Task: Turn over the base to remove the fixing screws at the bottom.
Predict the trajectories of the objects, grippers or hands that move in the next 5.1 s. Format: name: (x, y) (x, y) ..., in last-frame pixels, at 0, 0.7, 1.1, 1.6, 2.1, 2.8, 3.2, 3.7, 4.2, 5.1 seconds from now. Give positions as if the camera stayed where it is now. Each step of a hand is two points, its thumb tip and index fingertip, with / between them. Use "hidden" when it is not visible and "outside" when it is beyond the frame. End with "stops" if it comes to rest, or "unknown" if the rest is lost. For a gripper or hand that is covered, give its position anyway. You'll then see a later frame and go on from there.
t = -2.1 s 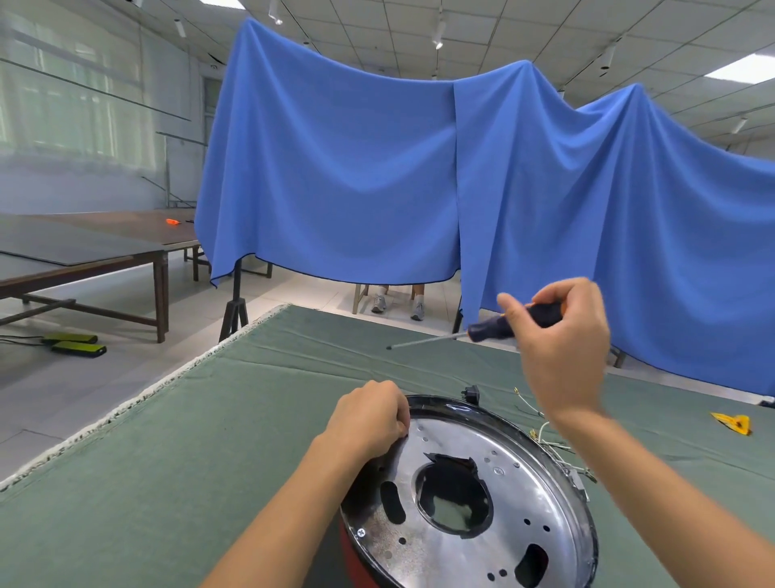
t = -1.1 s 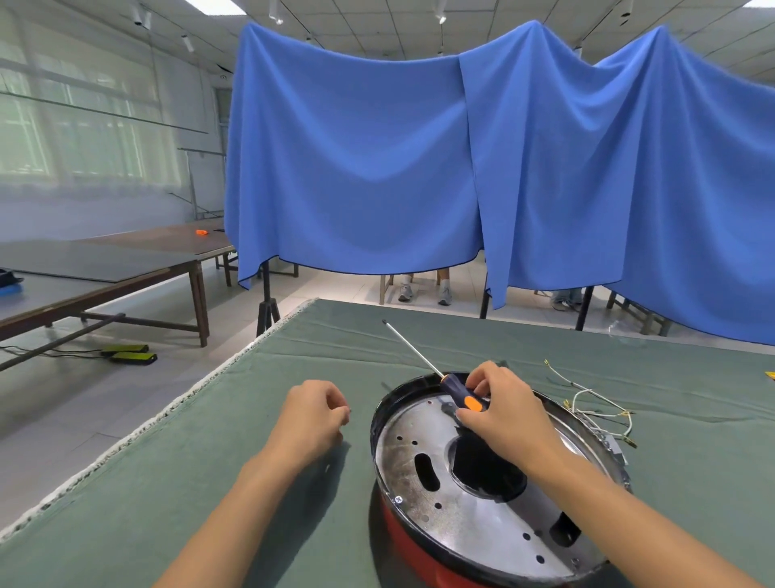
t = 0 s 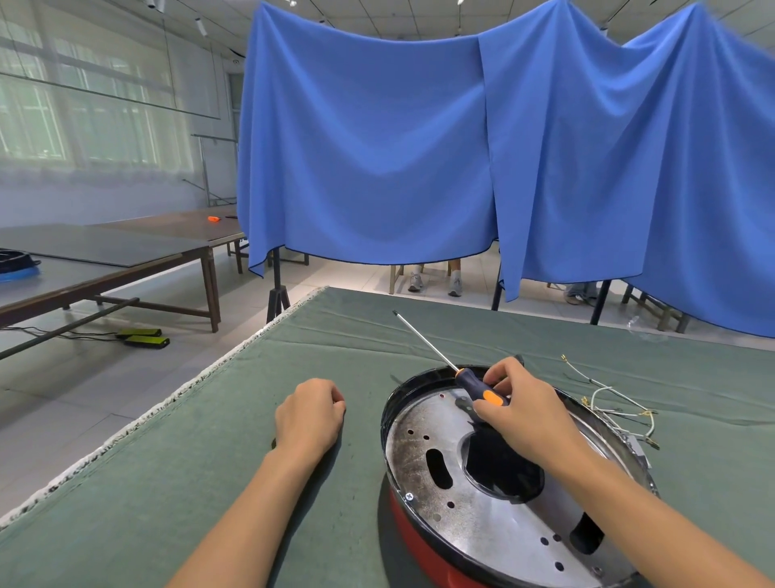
black and orange screwdriver: (467, 381) (492, 362) (494, 332) (508, 324) (504, 326) (528, 306) (533, 287) (535, 299) (534, 304) (528, 294)
round red cooker base with metal plate: (509, 475) (522, 475) (514, 476) (522, 483) (469, 448) (466, 467) stops
left hand: (337, 397)/(340, 399) (426, 392)/(427, 407) (401, 404)/(421, 402) (411, 408)/(417, 415) (371, 402)/(373, 397) (355, 397)/(364, 395) (428, 366)/(442, 351) (439, 400)/(459, 414) (447, 401)/(459, 418) (452, 395)/(454, 407)
right hand: (475, 403)/(484, 389) (504, 367)/(525, 355) (516, 338)/(525, 331) (546, 299)/(561, 311) (559, 296)/(568, 309) (558, 246)/(574, 248) (549, 217)/(563, 216) (549, 239)/(563, 241) (545, 244)/(561, 245) (533, 222)/(550, 220)

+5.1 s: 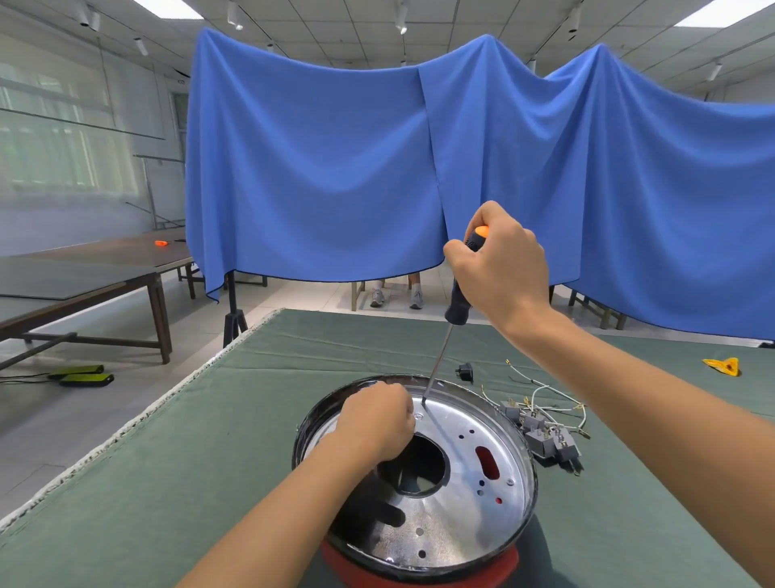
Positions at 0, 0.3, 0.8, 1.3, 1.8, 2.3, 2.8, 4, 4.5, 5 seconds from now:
black and orange screwdriver: (459, 308) (444, 298) (449, 285) (432, 289) (428, 292) (433, 293) (432, 294) (441, 292) (439, 288) (445, 291)
left hand: (403, 407)/(406, 418) (402, 394)/(413, 397) stops
right hand: (459, 244)/(472, 242) (450, 242)/(453, 239) (453, 226)/(464, 234) (418, 230)/(441, 233) (422, 225)/(431, 237) (430, 240)/(437, 250) (427, 251)/(426, 252) (428, 242)/(429, 244) (417, 236)/(445, 245) (428, 220)/(437, 219)

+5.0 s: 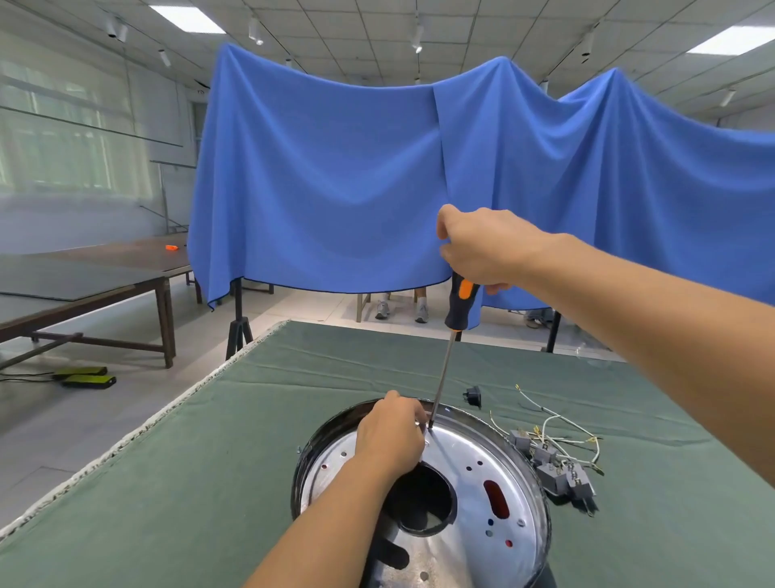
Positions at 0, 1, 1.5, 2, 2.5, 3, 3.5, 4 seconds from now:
black and orange screwdriver: (458, 315) (458, 315) (457, 315) (462, 318) (461, 323) (480, 282) (450, 390) (438, 422)
left hand: (410, 421)/(425, 421) (414, 420)/(426, 412) (421, 422)/(431, 411) (428, 418)/(434, 414) (430, 417)/(433, 416) (423, 411)/(426, 417) (410, 412)/(409, 413) (386, 373)/(386, 360)
right hand: (443, 242)/(452, 241) (446, 251)/(453, 260) (439, 263)/(452, 260) (452, 253)/(459, 250) (452, 254)/(460, 251) (493, 206)/(494, 213) (457, 374)/(461, 376) (433, 440)/(436, 414)

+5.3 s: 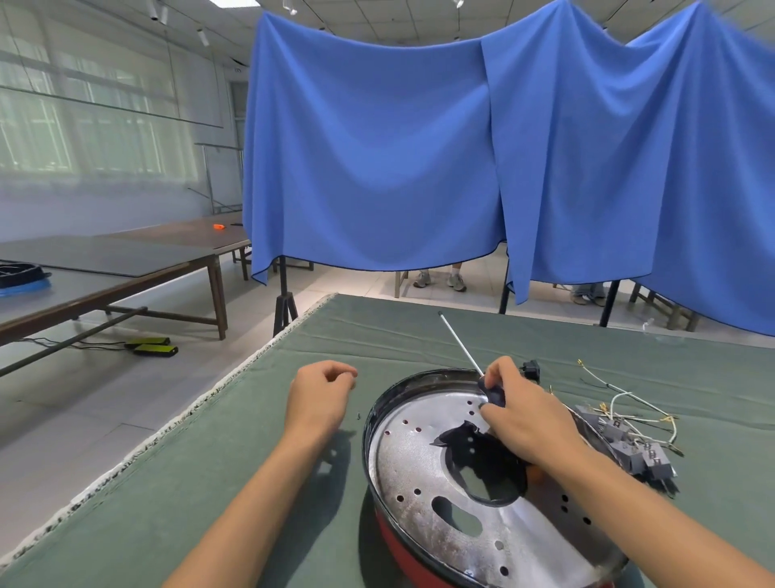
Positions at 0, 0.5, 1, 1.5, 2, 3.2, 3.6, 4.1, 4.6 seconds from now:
black and orange screwdriver: (492, 389) (548, 350) (567, 343) (596, 327) (600, 332) (554, 317) (539, 323) (543, 319) (503, 284)
round red cooker base with metal plate: (490, 478) (486, 479) (492, 472) (487, 464) (489, 459) (534, 497) (537, 495) stops
left hand: (348, 374)/(361, 374) (390, 389)/(402, 396) (378, 393)/(385, 399) (390, 389)/(393, 395) (410, 375)/(431, 362) (444, 395)/(449, 378) (451, 395)/(450, 379) (449, 397)/(448, 381) (484, 371)/(492, 362)
right hand: (486, 400)/(489, 383) (554, 330)/(520, 327) (518, 329)/(543, 341) (561, 316)/(575, 337) (583, 306)/(633, 341) (547, 294)/(580, 315) (532, 300)/(564, 323) (536, 300)/(568, 321) (484, 270)/(500, 277)

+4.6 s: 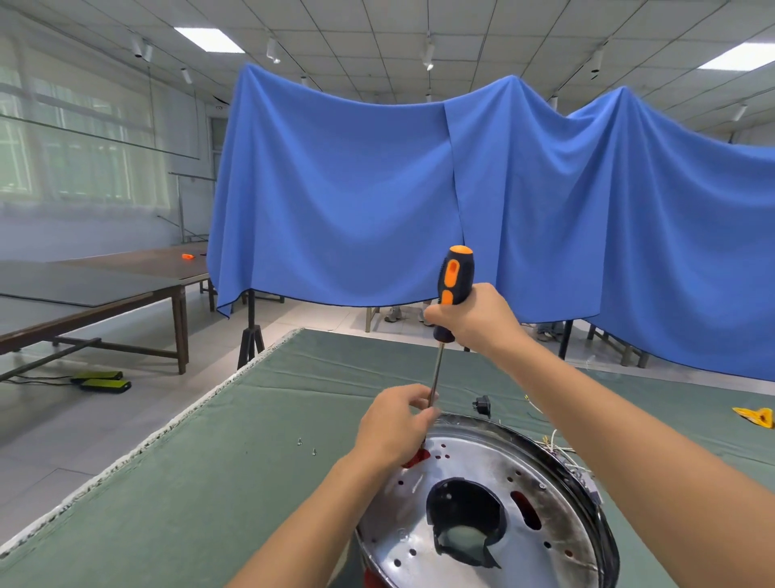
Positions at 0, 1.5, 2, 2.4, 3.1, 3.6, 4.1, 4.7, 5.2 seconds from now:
left hand: (432, 405)/(440, 397) (420, 438)/(422, 427) (412, 438)/(422, 428) (419, 432)/(422, 423) (410, 442)/(414, 439) (402, 451)/(426, 443) (412, 440)/(432, 438) (411, 435)/(423, 429) (409, 434)/(421, 428)
right hand: (429, 312)/(442, 319) (426, 284)/(447, 285) (432, 273)/(461, 277) (416, 276)/(454, 279) (421, 295)/(441, 291) (433, 274)/(445, 281) (431, 292)/(433, 278) (431, 281)/(438, 286) (424, 279)/(456, 279)

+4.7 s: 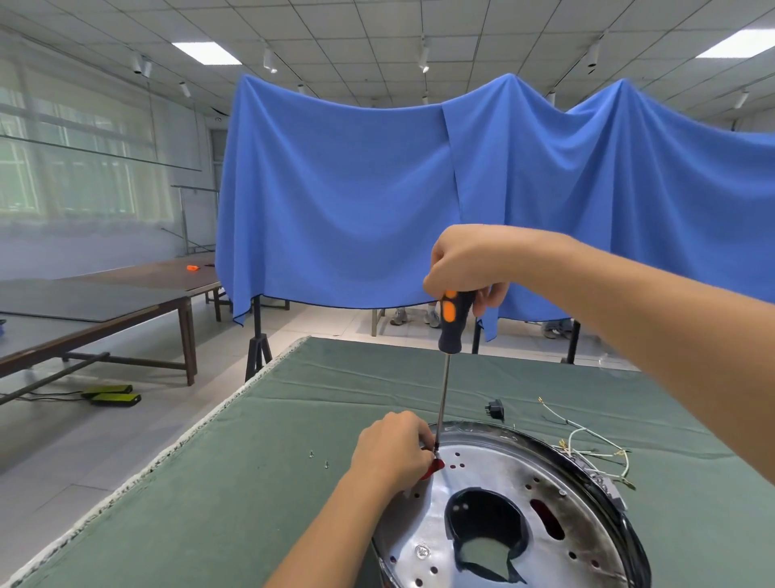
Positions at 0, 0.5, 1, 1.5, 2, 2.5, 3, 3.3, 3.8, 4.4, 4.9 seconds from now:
black and orange screwdriver: (451, 338) (457, 334) (464, 337) (473, 341) (470, 337) (481, 330) (467, 348) (435, 401) (413, 422) (413, 433) (412, 433)
left hand: (425, 445)/(437, 438) (423, 444)/(434, 437) (427, 445)/(435, 439) (432, 444)/(436, 440) (425, 447)/(436, 444) (430, 444)/(441, 441) (417, 407)/(423, 414) (358, 405)/(363, 406) (321, 456)/(324, 450) (298, 458)/(313, 446) (309, 452)/(314, 453)
right hand: (440, 288)/(447, 293) (432, 286)/(465, 284) (455, 282)/(461, 273) (457, 277)/(479, 285) (459, 290)/(466, 271) (481, 266)/(482, 264) (468, 320)/(479, 320) (442, 381)/(450, 377) (425, 412)/(434, 409) (421, 438)/(433, 433) (419, 441)/(432, 435)

